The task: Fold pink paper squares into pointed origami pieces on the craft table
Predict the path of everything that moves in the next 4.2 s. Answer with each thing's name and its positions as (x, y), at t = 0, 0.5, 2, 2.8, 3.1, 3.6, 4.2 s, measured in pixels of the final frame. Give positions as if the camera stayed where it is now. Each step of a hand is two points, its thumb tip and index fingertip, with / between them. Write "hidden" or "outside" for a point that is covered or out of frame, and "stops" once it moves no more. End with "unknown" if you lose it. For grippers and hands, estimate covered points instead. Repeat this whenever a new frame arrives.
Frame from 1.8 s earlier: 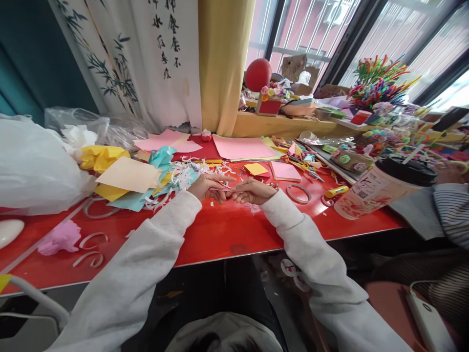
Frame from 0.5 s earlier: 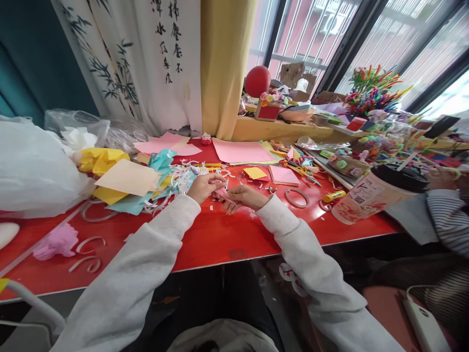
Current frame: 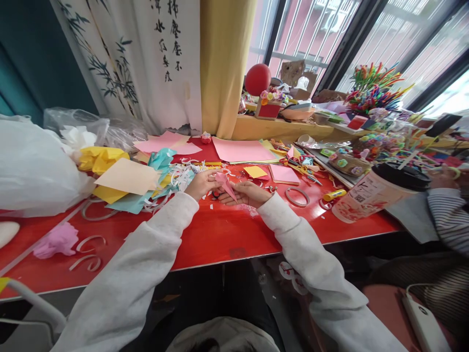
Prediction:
left hand: (225, 184)/(226, 171) (227, 187)/(229, 179) (228, 184)/(222, 183) (221, 174)/(216, 182) (223, 177)/(220, 181) stops
right hand: (230, 185)/(222, 194) (226, 189)/(226, 199) (224, 194)/(227, 200) (225, 192)/(226, 197) (227, 190)/(228, 195) stops

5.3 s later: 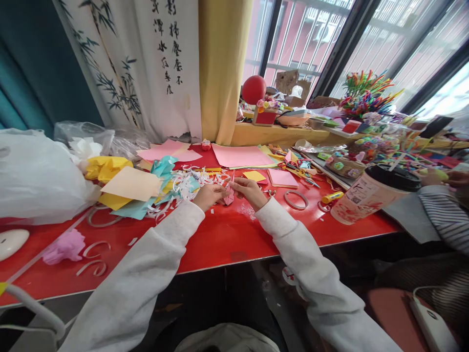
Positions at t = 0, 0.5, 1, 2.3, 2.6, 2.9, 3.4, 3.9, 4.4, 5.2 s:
folded pink origami paper: (229, 195) (230, 196) (229, 199) (231, 198) (229, 199) (229, 201) (227, 199) (226, 198) (223, 195) (225, 182)
left hand: (234, 193)/(229, 196) (229, 188)/(228, 192) (225, 183)/(225, 183) (228, 187)/(226, 188) (227, 188)/(223, 189) (227, 187)/(222, 189) (222, 185)/(221, 187) (221, 185)/(219, 187) (220, 183)/(217, 186) (227, 185)/(225, 188)
right hand: (231, 183)/(234, 190) (229, 185)/(233, 193) (223, 191)/(222, 197) (227, 193)/(223, 194) (227, 194)/(222, 197) (223, 200)/(225, 203) (224, 204)/(223, 208) (224, 206)/(221, 206) (222, 204)/(226, 206) (228, 187)/(230, 190)

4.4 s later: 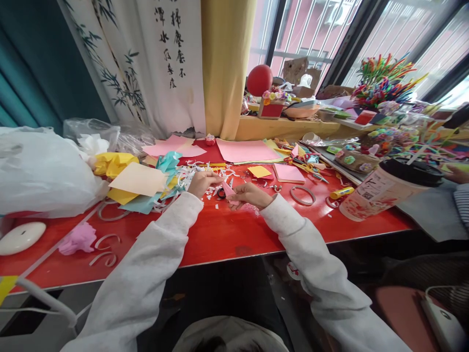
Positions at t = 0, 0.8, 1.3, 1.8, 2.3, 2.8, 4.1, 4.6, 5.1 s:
folded pink origami paper: (228, 191) (230, 178) (229, 179) (231, 185) (233, 182) (237, 180) (233, 179) (231, 181) (232, 183)
left hand: (225, 178)/(222, 181) (232, 180)/(230, 183) (234, 186)/(227, 189) (232, 181)/(231, 183) (232, 181)/(232, 182) (236, 185)/(231, 189) (236, 187)/(231, 188) (235, 183)/(230, 184) (235, 183)/(230, 182)
right hand: (227, 199)/(231, 202) (232, 182)/(234, 185) (232, 184)/(233, 187) (232, 185)/(233, 188) (232, 186)/(237, 188) (236, 182)/(240, 187) (236, 184)/(236, 188) (234, 186)/(230, 180) (231, 190)/(234, 193)

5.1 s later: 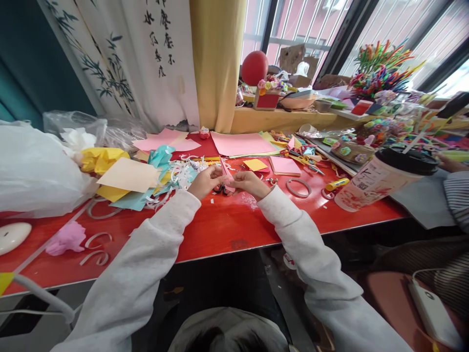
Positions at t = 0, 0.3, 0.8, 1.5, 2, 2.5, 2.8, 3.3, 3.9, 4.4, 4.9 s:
folded pink origami paper: (226, 177) (226, 184) (225, 189) (234, 174) (236, 165) (221, 171) (216, 169) (218, 172) (220, 169) (220, 175) (221, 180)
left hand: (229, 177)/(225, 175) (224, 173)/(220, 178) (225, 174)/(222, 180) (238, 158)/(230, 166) (234, 149)/(231, 158) (213, 152)/(210, 159) (214, 158)/(215, 163) (217, 164)/(219, 165) (219, 172)/(220, 167) (221, 164)/(220, 168) (222, 166)/(216, 173)
right hand: (226, 184)/(228, 187) (224, 191)/(228, 192) (222, 194)/(222, 195) (233, 170)/(230, 178) (235, 170)/(232, 174) (225, 164)/(217, 173) (216, 168)/(212, 175) (219, 171)/(216, 177) (219, 171)/(227, 172) (219, 177)/(225, 181) (217, 180)/(220, 186)

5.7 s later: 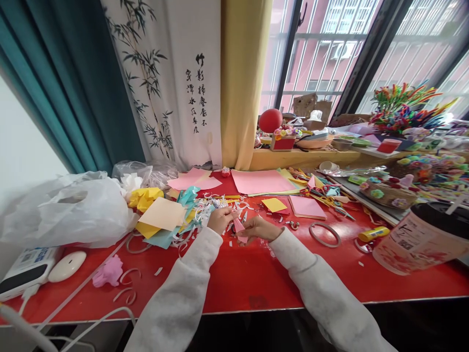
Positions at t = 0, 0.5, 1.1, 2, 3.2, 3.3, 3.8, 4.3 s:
folded pink origami paper: (240, 230) (241, 230) (247, 209) (243, 215) (238, 213) (245, 206) (377, 215) (330, 188)
thin white tape roll: (325, 235) (325, 235) (325, 235) (325, 235) (325, 235) (325, 235) (330, 235) (311, 229)
left hand: (240, 211)/(233, 222) (238, 209)/(238, 217) (243, 214)/(242, 212) (243, 212)/(240, 213) (239, 209)/(237, 211) (240, 207)/(240, 206) (327, 246)/(327, 240) (307, 219)/(301, 221)
right hand: (239, 235)/(238, 239) (240, 238)/(239, 241) (254, 205)/(254, 204) (244, 219)/(245, 222) (240, 226)/(240, 230) (249, 218)/(248, 222) (369, 228)/(369, 232) (329, 201)/(325, 202)

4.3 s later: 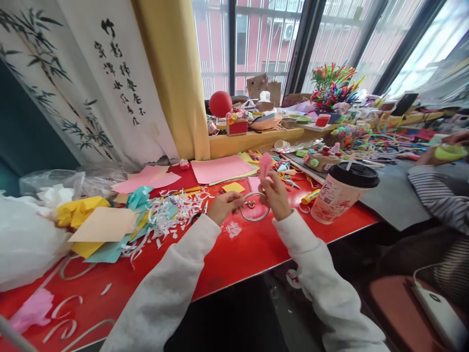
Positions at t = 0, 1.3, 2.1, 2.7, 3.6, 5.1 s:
folded pink origami paper: (265, 167) (210, 160) (207, 166) (193, 179) (180, 192) (180, 196)
thin white tape roll: (254, 207) (192, 207) (189, 210) (185, 221) (171, 218) (165, 228)
left hand: (247, 199)/(246, 202) (201, 210)/(201, 204) (195, 210)/(195, 208) (187, 205)/(183, 199) (172, 201)/(164, 197) (180, 203)/(163, 182)
right hand: (264, 179)/(264, 180) (209, 174)/(210, 175) (206, 179)/(208, 180) (195, 191)/(200, 194) (185, 204)/(187, 204) (183, 203)/(184, 203)

